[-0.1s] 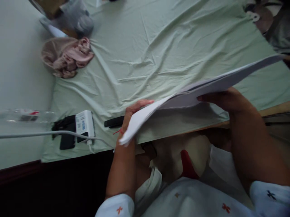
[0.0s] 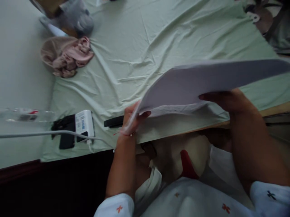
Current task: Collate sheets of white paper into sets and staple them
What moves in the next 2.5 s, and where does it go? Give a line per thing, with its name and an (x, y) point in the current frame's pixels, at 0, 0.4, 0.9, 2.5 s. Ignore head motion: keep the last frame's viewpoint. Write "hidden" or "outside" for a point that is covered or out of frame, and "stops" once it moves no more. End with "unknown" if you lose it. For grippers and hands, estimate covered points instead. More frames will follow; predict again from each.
stack of white paper sheets: (188, 86) (176, 77) (177, 79) (187, 72)

